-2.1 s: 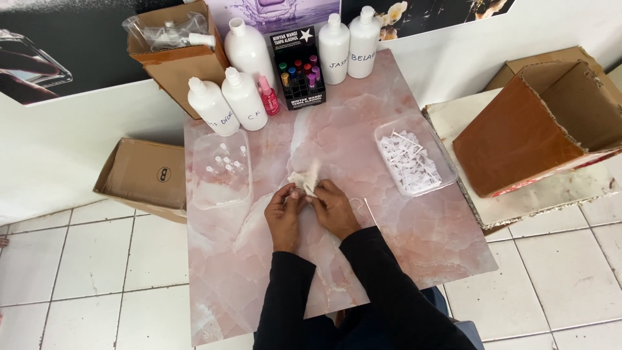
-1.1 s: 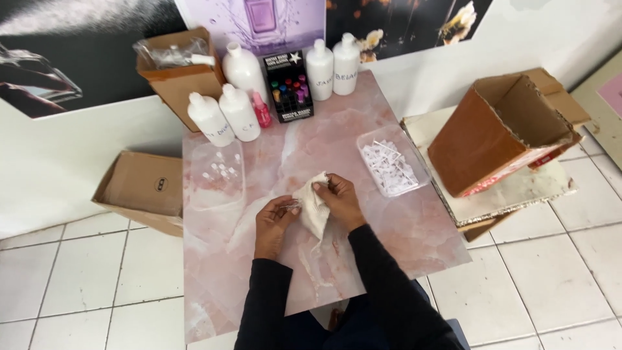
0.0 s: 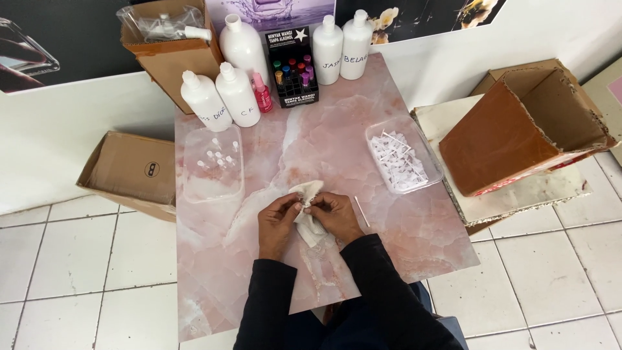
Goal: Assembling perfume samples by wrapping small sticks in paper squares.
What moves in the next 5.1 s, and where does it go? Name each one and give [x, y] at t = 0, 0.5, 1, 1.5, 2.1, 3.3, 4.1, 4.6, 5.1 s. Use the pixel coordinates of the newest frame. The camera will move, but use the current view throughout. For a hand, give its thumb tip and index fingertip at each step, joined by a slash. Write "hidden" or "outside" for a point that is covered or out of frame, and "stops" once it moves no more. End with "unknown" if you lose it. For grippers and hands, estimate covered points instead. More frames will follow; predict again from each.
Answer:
right hand: [303, 208]/[306, 204] [306, 203]/[306, 193] [305, 206]/[306, 200] [304, 202]/[302, 205] [318, 195]/[301, 197] [305, 199]/[305, 201] [303, 203]/[303, 201] [301, 211]/[301, 204] [301, 215]/[301, 209]

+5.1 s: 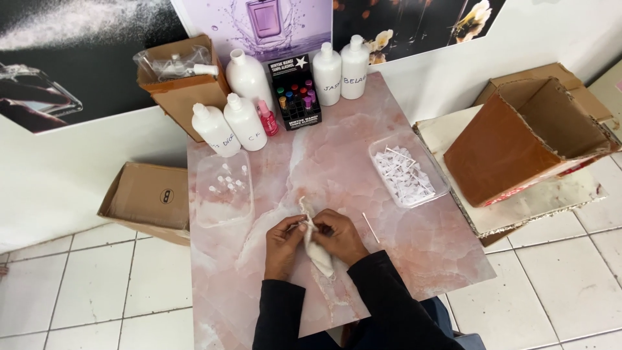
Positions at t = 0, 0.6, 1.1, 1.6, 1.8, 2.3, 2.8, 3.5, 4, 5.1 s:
cream cloth square: [315, 245] [316, 242] [315, 235] [313, 235] [312, 234] [312, 235] [312, 235] [304, 240] [304, 240] [319, 233]
small clear glass vial: [301, 223] [303, 222] [301, 225] [298, 223] [298, 221] [301, 217] [301, 216] [299, 218] [301, 218] [281, 217]
left hand: [306, 224]/[306, 216] [307, 222]/[309, 215] [312, 227]/[312, 212] [308, 226]/[307, 218] [311, 224]/[313, 212] [306, 222]/[307, 208] [309, 222]/[306, 207] [305, 219]/[303, 212] [304, 223]/[304, 212] [282, 217]/[278, 212]
right hand: [310, 233]/[309, 228] [313, 227]/[314, 230] [316, 219]/[317, 222] [314, 222]/[315, 222] [313, 218]/[317, 220] [309, 222]/[310, 214] [306, 222]/[305, 217] [304, 227]/[312, 221] [308, 221]/[310, 223] [327, 203]/[327, 212]

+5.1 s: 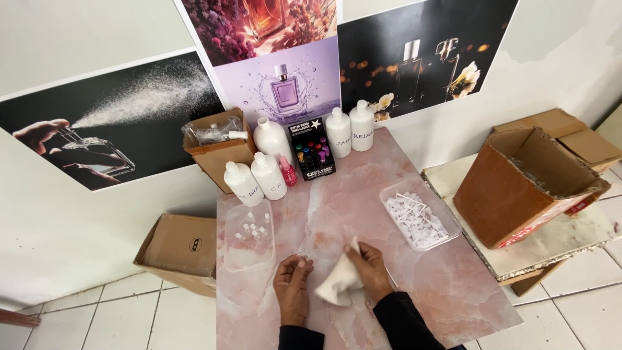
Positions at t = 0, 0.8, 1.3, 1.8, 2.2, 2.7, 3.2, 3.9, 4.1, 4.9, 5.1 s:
cream cloth square: [339, 278] [334, 287] [330, 291] [337, 288] [337, 287] [337, 287] [338, 287] [336, 282] [336, 283] [332, 286] [336, 281]
small clear glass vial: [302, 262] [313, 272] [306, 272] [320, 269] [321, 270] [322, 270] [322, 272] [320, 270] [315, 271] [318, 268] [322, 269]
left hand: [303, 263]/[299, 258] [323, 274]/[323, 262] [320, 274]/[317, 261] [321, 272]/[323, 262] [323, 273]/[324, 263] [330, 277]/[327, 262] [329, 279]/[324, 268] [325, 275]/[323, 262] [323, 273]/[323, 262] [320, 269]/[325, 261] [325, 274]/[325, 260]
right hand: [345, 248]/[346, 257] [328, 273]/[327, 268] [324, 277]/[325, 270] [330, 271]/[327, 268] [331, 271]/[328, 269] [329, 276]/[330, 270] [328, 277]/[326, 273] [330, 275]/[326, 272] [335, 276]/[330, 279] [331, 277]/[332, 284] [336, 273]/[328, 271]

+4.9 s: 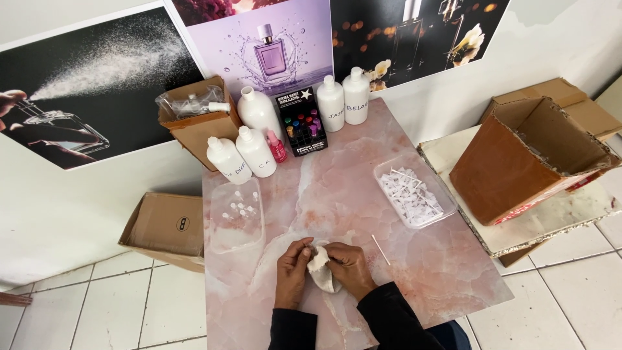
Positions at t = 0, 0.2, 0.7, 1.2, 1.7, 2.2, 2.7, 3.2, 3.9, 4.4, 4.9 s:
cream cloth square: [322, 268] [326, 263] [331, 264] [330, 244] stops
small clear glass vial: [308, 248] [312, 249] [315, 255] [290, 248] [302, 249] [310, 251] [301, 244] [306, 246] [315, 247] [315, 249] [316, 241]
thin white swab stick: [381, 249] [381, 249] [381, 249] [381, 249] [379, 245] [365, 231] [334, 239] [325, 241] stops
left hand: [310, 249]/[315, 240] [315, 253]/[315, 239] [322, 258]/[321, 247] [295, 248]/[286, 239] [308, 249]/[299, 240] [314, 250]/[309, 240] [301, 247]/[300, 235] [308, 251]/[309, 236] [322, 250]/[317, 238] [320, 253]/[315, 240] [322, 244]/[313, 232]
right hand: [321, 257]/[323, 265] [327, 252]/[318, 251] [329, 251]/[321, 251] [332, 238]/[329, 229] [376, 251]/[379, 239] [372, 237]/[366, 235] [342, 238]/[338, 240] [340, 240]/[330, 237] [334, 245]/[330, 244] [333, 249]/[328, 250] [332, 246]/[326, 247]

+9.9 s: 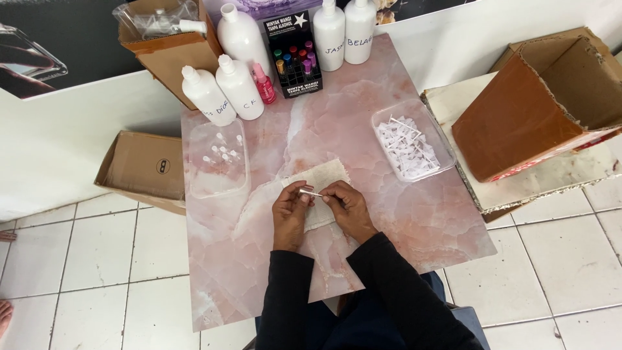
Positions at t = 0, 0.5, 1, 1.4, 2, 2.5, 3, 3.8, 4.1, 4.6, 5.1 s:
left hand: [307, 195]/[305, 182] [299, 189]/[299, 184] [305, 193]/[303, 185] [293, 193]/[289, 171] [307, 194]/[306, 190] [305, 194]/[302, 185] [308, 191]/[307, 195] [306, 192]/[305, 193] [302, 197]/[299, 174] [300, 191]/[301, 189] [308, 200]/[306, 180]

